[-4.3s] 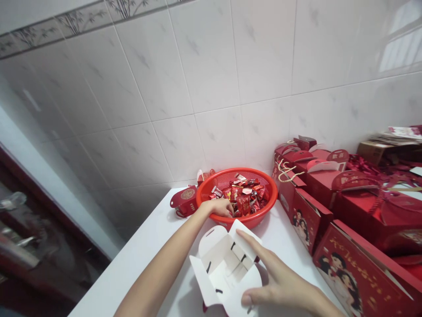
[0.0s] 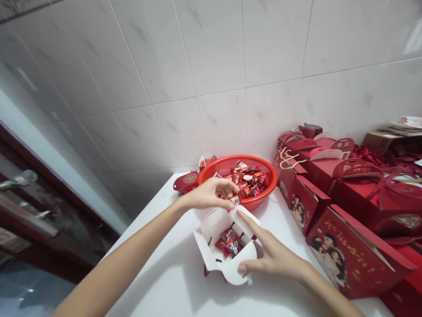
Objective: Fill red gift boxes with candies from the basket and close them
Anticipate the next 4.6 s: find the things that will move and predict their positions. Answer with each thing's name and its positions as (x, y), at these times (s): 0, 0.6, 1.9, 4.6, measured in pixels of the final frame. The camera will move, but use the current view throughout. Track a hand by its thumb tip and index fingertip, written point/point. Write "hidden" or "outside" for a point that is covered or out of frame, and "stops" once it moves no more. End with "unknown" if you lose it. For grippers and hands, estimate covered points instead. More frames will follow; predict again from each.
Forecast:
left hand: (235, 208)/(238, 195) (205, 247)/(216, 219) (221, 247)/(229, 230) (211, 225)/(212, 223)
right hand: (239, 270)/(237, 210) (239, 270)/(239, 208) (225, 235)/(233, 216) (353, 309)/(353, 280)

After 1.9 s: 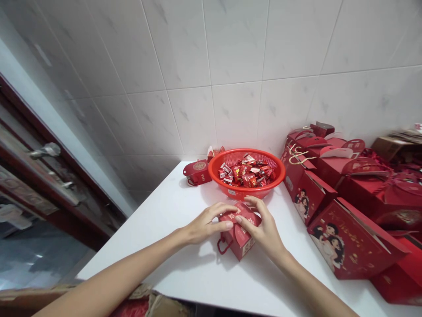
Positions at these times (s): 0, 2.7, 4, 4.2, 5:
red gift box with rounded tabs and cord handle: (198, 172) (198, 172) (234, 250) (235, 230) (213, 236)
left hand: (234, 225)/(239, 212) (222, 207)/(222, 206) (225, 234)/(232, 245) (234, 255)/(236, 263) (225, 212)/(229, 224)
right hand: (237, 215)/(244, 201) (352, 275)/(357, 250) (245, 212)/(234, 204) (241, 223)/(228, 215) (244, 225)/(235, 210)

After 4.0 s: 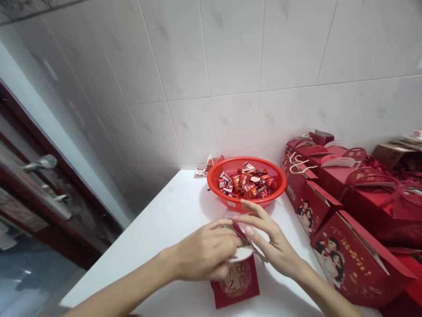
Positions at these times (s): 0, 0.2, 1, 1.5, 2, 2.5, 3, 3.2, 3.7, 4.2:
red gift box with rounded tabs and cord handle: (235, 271) (235, 246) (213, 253) (214, 251) (225, 241) (224, 237) (230, 236) (235, 233) stops
left hand: (225, 254)/(232, 267) (235, 278)/(238, 288) (225, 228)/(230, 241) (220, 237)/(221, 248) (221, 232)/(223, 238) (223, 265)/(226, 209) (239, 261)/(238, 216) (241, 254)/(239, 215) (246, 196)/(246, 200) unknown
right hand: (246, 228)/(235, 219) (242, 240)/(228, 232) (245, 242)/(235, 226) (236, 251)/(235, 242) (242, 245)/(237, 252) (240, 248)/(241, 253) (240, 250)/(237, 230) (241, 245)/(240, 225) stops

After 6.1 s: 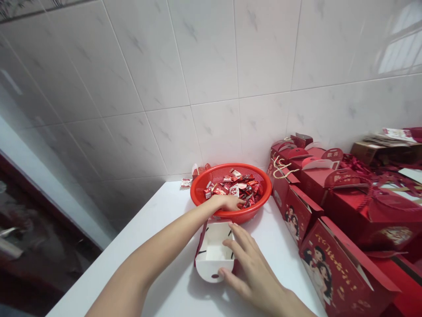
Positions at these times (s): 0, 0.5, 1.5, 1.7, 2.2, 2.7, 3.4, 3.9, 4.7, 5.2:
white candy packet with red lettering: hidden hidden (233, 197) (236, 192) (225, 222) (214, 251) stops
left hand: (240, 216)/(245, 211) (233, 212)/(231, 213) (239, 189)/(230, 191) (241, 181)/(230, 186) (238, 206)/(232, 210) (231, 216)/(225, 227) (249, 195)/(256, 195) (244, 200)/(247, 191) (238, 195)/(247, 196) (243, 211)/(252, 205)
right hand: (223, 269)/(222, 249) (223, 270)/(222, 251) (224, 269)/(222, 249) (223, 270)/(222, 250) (222, 267)/(221, 241) (222, 268)/(224, 236) (221, 270)/(225, 230) (222, 271)/(224, 230) (222, 271)/(221, 234) (222, 271)/(222, 236)

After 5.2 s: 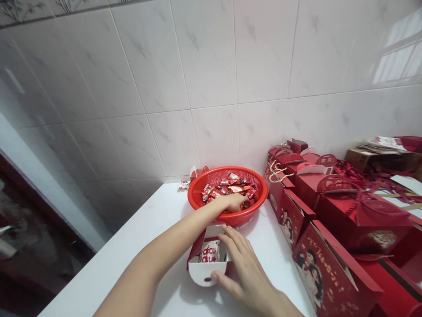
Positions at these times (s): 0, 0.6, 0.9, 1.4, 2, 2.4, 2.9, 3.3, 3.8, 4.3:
handful of red wrapped candies: hidden hidden hidden hidden hidden hidden (227, 200) (208, 252) (208, 268) (200, 266)
left hand: (238, 214)/(248, 208) (236, 214)/(239, 215) (236, 217)/(240, 220) (240, 201)/(246, 202) (236, 219)/(241, 223) (248, 204)/(241, 206) (246, 196)/(242, 200) (211, 252)/(213, 246) (204, 276)/(209, 273) (196, 266)/(203, 251)
right hand: (216, 273)/(217, 238) (215, 274)/(214, 244) (215, 275)/(215, 246) (215, 274)/(215, 247) (215, 274)/(215, 247) (214, 275)/(215, 249) (215, 273)/(215, 247) (214, 272)/(214, 245) (214, 279)/(217, 277) (212, 279)/(215, 279)

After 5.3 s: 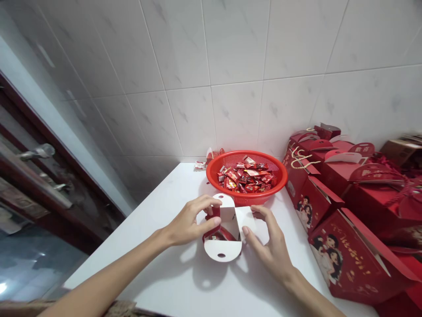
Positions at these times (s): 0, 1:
red gift box with rounded tabs and cord handle: (223, 230) (232, 251)
left hand: (219, 218)/(223, 209) (226, 229)/(229, 223)
right hand: (248, 225)/(251, 209) (242, 233)/(239, 224)

